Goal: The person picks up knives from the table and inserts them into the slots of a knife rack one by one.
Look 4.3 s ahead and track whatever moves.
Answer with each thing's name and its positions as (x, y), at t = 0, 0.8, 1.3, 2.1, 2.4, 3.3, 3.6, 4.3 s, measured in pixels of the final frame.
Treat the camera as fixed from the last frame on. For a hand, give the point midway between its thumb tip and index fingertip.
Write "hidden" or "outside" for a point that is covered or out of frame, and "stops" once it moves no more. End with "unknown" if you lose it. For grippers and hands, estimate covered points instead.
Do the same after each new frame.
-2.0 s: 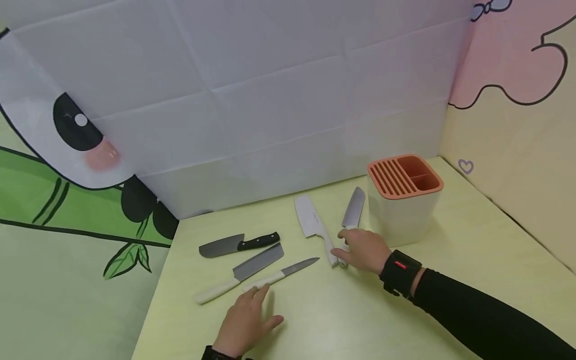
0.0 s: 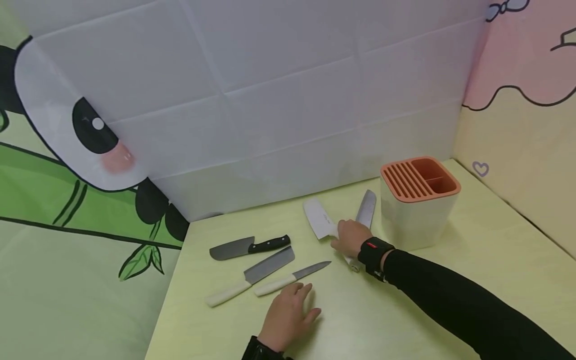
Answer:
white cleaver knife: (328, 230) (358, 231) (360, 249) (367, 268) (374, 264) (377, 228) (376, 219) (380, 203)
left hand: (306, 295) (266, 272) (295, 253) (308, 272) (306, 274) (331, 283) (337, 279) (347, 270)
right hand: (330, 240) (373, 236) (393, 252) (398, 264) (400, 254) (387, 199) (377, 198) (382, 176)

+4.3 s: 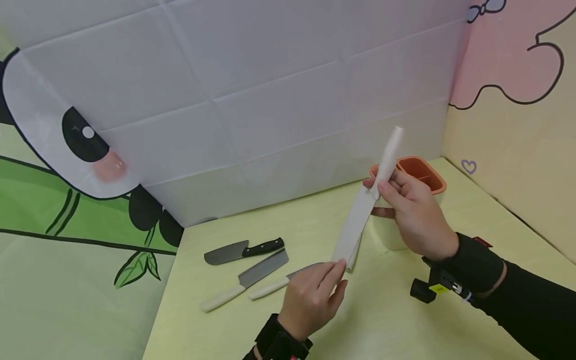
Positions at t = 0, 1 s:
white cleaver knife: (364, 203) (448, 116)
left hand: (336, 269) (370, 213)
right hand: (366, 176) (448, 84)

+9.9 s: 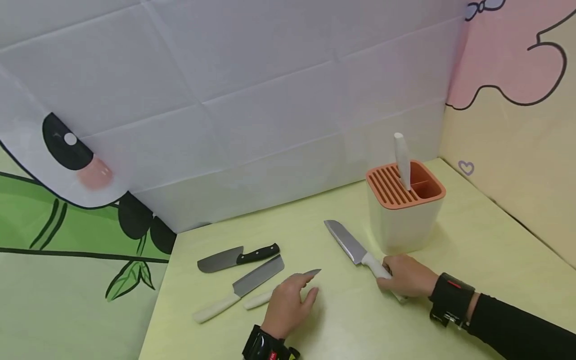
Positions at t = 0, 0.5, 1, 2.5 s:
white-handled steel santoku knife: (364, 257) (363, 251) (359, 247) (343, 254)
left hand: (308, 280) (303, 262) (315, 252) (325, 269)
right hand: (373, 278) (371, 271) (378, 268) (362, 223)

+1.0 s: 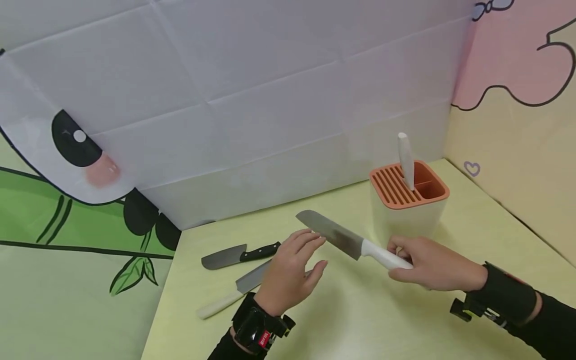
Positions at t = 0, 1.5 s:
white-handled steel santoku knife: (362, 246) (345, 253)
left hand: (317, 251) (327, 268)
right hand: (380, 267) (365, 222)

